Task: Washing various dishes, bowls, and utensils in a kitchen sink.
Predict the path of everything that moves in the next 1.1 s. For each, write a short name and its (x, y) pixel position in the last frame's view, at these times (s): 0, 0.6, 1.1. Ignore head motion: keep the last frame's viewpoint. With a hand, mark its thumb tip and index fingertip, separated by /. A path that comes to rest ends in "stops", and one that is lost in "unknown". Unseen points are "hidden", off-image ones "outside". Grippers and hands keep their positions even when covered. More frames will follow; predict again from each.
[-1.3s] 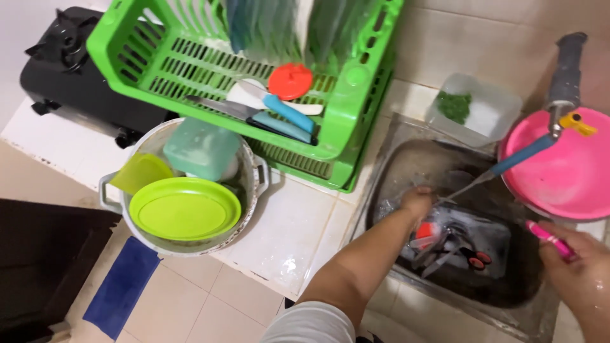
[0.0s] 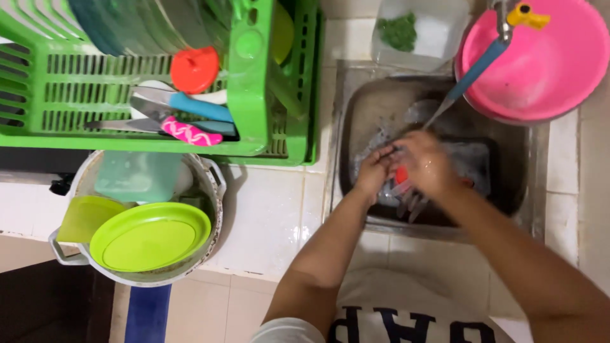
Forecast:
small red-orange plastic lid: (401, 174) (398, 181) (403, 149)
left hand: (387, 157)/(392, 151) (386, 148)/(389, 144) (392, 143)/(396, 137)
right hand: (401, 159)/(394, 151) (408, 179)/(398, 168) (406, 133)/(404, 130)

